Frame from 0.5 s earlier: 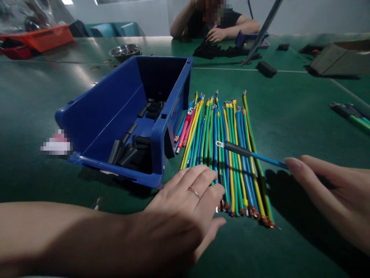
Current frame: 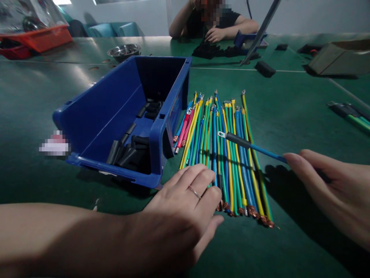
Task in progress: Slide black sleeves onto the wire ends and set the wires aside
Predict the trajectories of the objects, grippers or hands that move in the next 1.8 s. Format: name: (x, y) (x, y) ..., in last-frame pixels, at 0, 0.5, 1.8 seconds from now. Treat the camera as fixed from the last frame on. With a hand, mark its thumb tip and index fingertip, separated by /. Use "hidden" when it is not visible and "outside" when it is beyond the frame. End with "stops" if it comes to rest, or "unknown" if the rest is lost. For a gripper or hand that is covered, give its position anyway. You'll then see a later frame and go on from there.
blue wire with ring terminal: (282, 159) (287, 148) (315, 175)
black sleeve: (238, 141) (244, 121) (270, 114)
left hand: (222, 213)/(218, 196) (209, 209)/(216, 199) (213, 209)/(214, 207)
right hand: (285, 165)/(300, 184) (285, 155)/(288, 166) (288, 147)/(299, 159)

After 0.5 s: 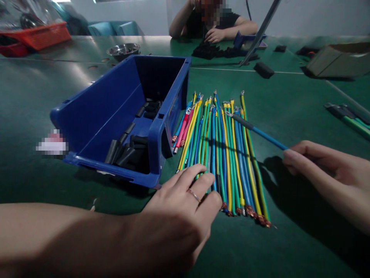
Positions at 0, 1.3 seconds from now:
blue wire with ring terminal: (284, 148) (312, 175)
black sleeve: (243, 122) (268, 115)
left hand: (208, 209)/(214, 199) (212, 209)/(213, 207)
right hand: (282, 156)/(286, 167) (286, 147)/(296, 159)

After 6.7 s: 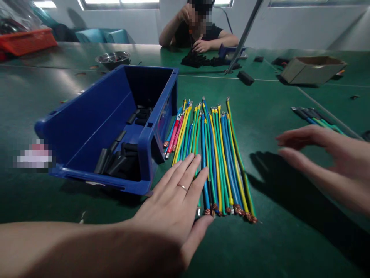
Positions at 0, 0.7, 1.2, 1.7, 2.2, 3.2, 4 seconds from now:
yellow-green wire with yellow ends: (223, 158) (223, 158) (223, 158) (223, 158) (231, 160) (220, 123) (168, 223)
left hand: (200, 209)/(209, 172) (219, 224)/(217, 179) (218, 225)/(216, 184) (222, 227)/(216, 181) (219, 221)/(216, 181) (217, 218)/(217, 177) (222, 226)/(240, 235)
right hand: (281, 154)/(280, 144) (229, 213)/(216, 167) (234, 213)/(218, 175) (229, 215)/(219, 167) (254, 208)/(229, 171) (254, 218)/(240, 185) (280, 251)/(282, 246)

